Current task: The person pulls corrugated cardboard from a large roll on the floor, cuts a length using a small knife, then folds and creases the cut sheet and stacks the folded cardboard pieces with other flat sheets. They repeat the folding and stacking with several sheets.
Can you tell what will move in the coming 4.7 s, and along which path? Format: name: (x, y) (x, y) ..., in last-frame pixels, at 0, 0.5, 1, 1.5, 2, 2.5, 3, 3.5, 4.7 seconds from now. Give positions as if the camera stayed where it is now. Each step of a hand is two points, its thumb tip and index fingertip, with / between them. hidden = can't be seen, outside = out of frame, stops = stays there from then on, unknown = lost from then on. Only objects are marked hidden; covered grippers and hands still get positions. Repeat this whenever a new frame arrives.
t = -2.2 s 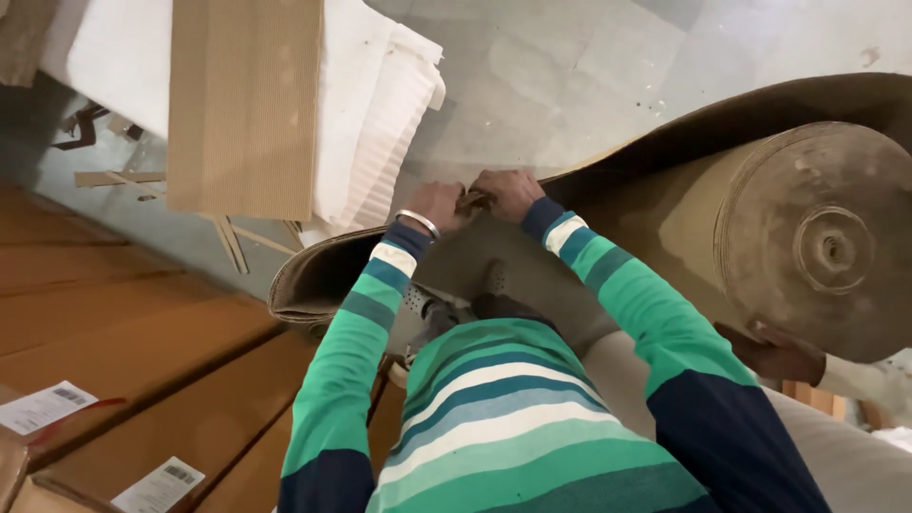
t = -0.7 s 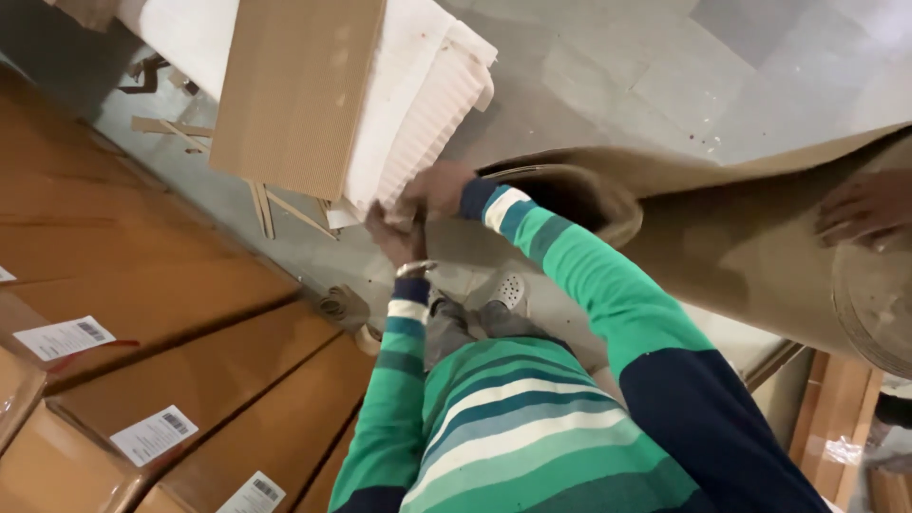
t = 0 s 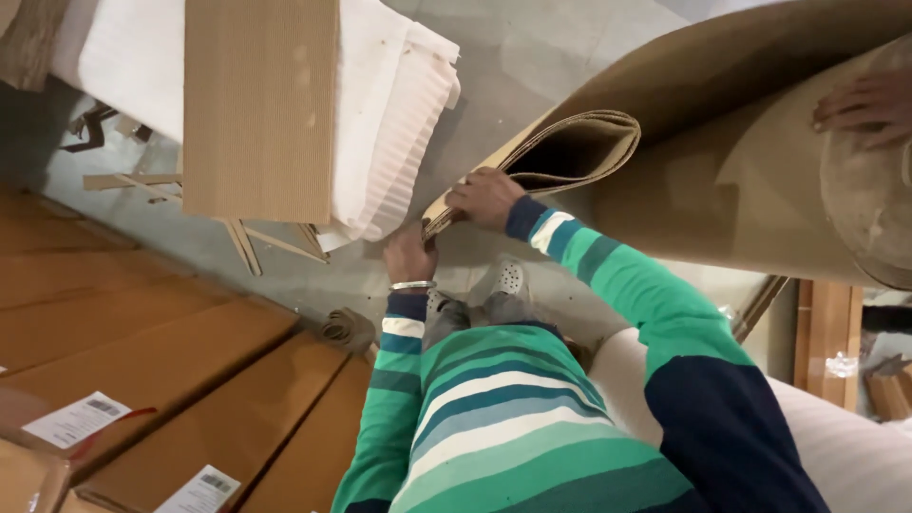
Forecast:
folded corrugated cardboard sheet: (534, 154) (484, 184) (475, 206) (449, 211) (429, 227) (421, 228) (408, 243) (492, 244) (529, 254)
left hand: (432, 232)/(425, 227) (408, 259)/(401, 248) (383, 279)/(377, 265) (367, 297)/(338, 253) (503, 193)/(501, 192) (510, 186)/(505, 176) (506, 176)/(495, 176) (508, 159)/(498, 173) (478, 206)/(461, 189)
right hand: (463, 216)/(452, 201) (530, 170)/(527, 157) (547, 174)/(544, 170) (534, 191)/(534, 180) (525, 195)/(527, 180) (535, 186)/(524, 172) (531, 161)/(543, 150) (510, 148)/(522, 144) (491, 161)/(483, 152)

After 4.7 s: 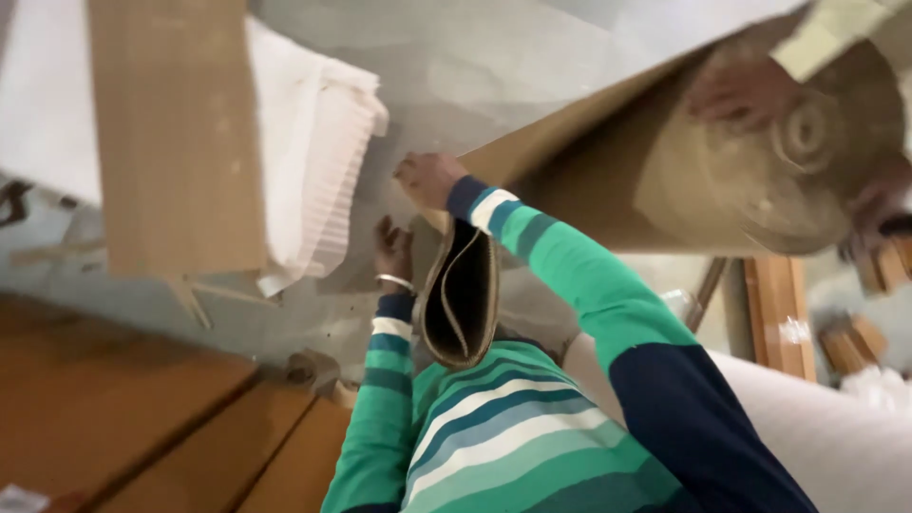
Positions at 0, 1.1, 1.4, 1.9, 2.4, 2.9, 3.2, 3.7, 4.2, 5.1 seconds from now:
folded corrugated cardboard sheet: (460, 271) (505, 295) (498, 233) (481, 231) (420, 231) (430, 227) (432, 218) (434, 230) (438, 229) (419, 249)
left hand: (410, 230)/(393, 216) (418, 247)/(395, 219) (408, 257)/(396, 248) (388, 273)/(379, 256) (369, 286)/(356, 272) (369, 293)/(358, 279) (362, 296)/(353, 284) (353, 313)/(345, 297) stops
right hand: (412, 187)/(404, 179) (424, 242)/(401, 225) (404, 262)/(385, 259) (423, 268)/(399, 248) (438, 221)/(423, 210) (482, 191)/(478, 177) (503, 187)/(509, 167) (520, 203)/(502, 165) (389, 328)/(347, 302) (488, 217)/(493, 205)

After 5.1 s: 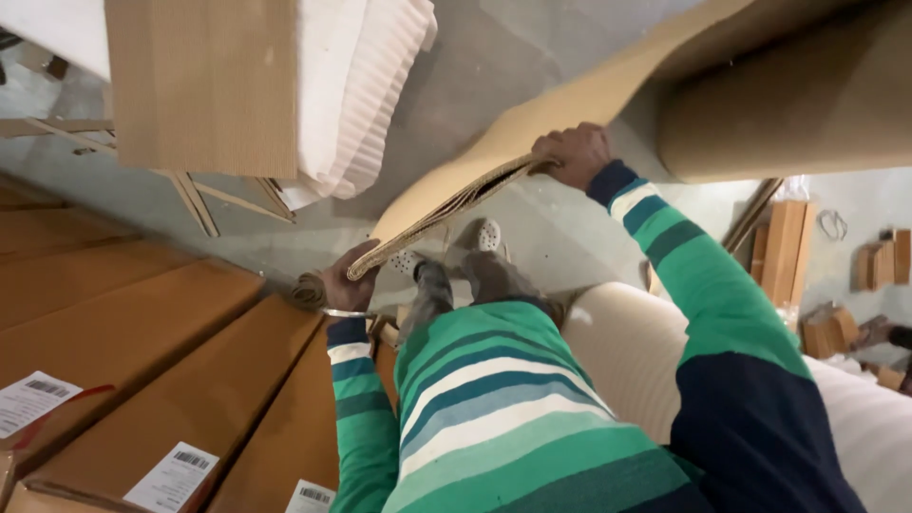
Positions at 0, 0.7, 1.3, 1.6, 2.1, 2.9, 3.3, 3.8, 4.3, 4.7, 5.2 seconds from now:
folded corrugated cardboard sheet: (456, 197) (436, 202) (407, 182) (404, 175) (391, 193) (376, 155) (381, 157) (375, 160) (382, 176) (393, 174) (405, 203)
left hand: (382, 258)/(374, 241) (370, 281)/(317, 228) (499, 148)/(494, 139) (487, 143)/(488, 130) (467, 151)/(471, 144) (462, 121)/(448, 111) (457, 129)/(444, 116) (457, 130)/(444, 121) (453, 135)/(445, 118) (332, 224)/(313, 209) (346, 251)/(331, 247)
right hand: (535, 167)/(542, 154) (545, 165)/(539, 155) (525, 144)/(520, 129) (517, 151)/(507, 142) (497, 143)/(489, 127) (485, 115)/(465, 93) (517, 131)/(479, 77) (516, 142)/(486, 74) (477, 129)/(461, 110) (466, 131)/(458, 114) (482, 165)/(473, 152)

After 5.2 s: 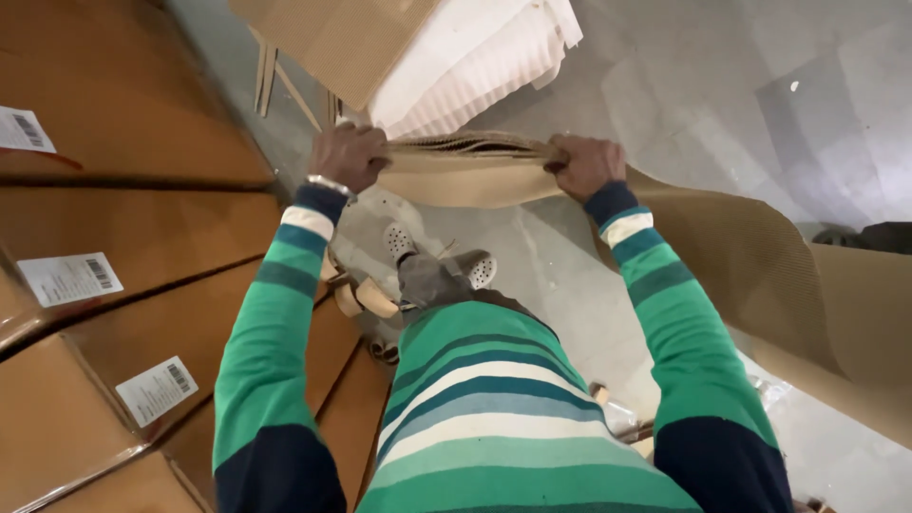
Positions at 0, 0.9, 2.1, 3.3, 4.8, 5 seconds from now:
folded corrugated cardboard sheet: (467, 154) (460, 196) (501, 192) (499, 189) (498, 197) (493, 202)
left hand: (387, 161)/(377, 148) (376, 193)/(370, 182) (384, 200)/(381, 190) (384, 195)/(380, 184) (376, 201)/(379, 191) (371, 204)/(379, 193)
right hand: (552, 164)/(551, 148) (549, 228)/(538, 209) (609, 221)/(610, 210) (577, 214)/(586, 187) (591, 214)/(587, 211) (594, 225)/(589, 217)

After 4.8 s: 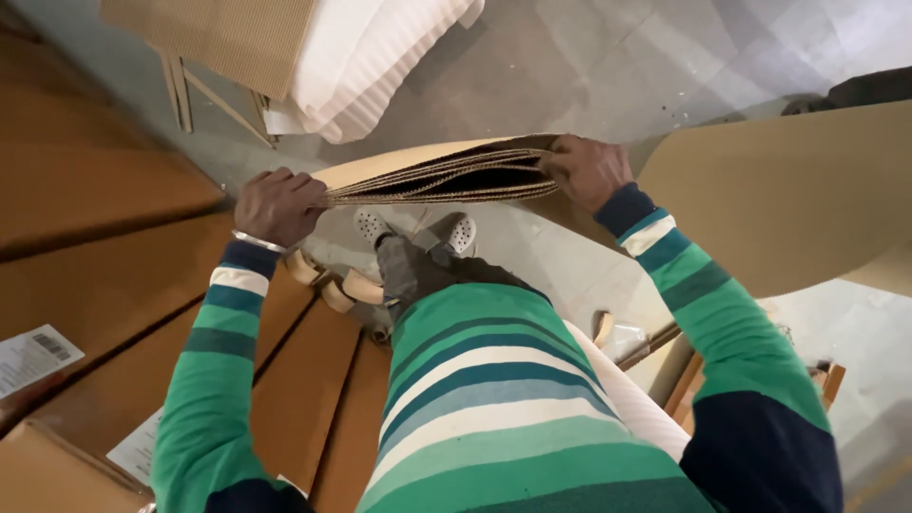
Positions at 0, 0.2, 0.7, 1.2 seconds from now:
folded corrugated cardboard sheet: (445, 174) (441, 180) (438, 192) (435, 208)
right hand: (547, 169)/(543, 167) (553, 181)/(547, 172) (554, 214)/(529, 200) (552, 245)/(535, 241)

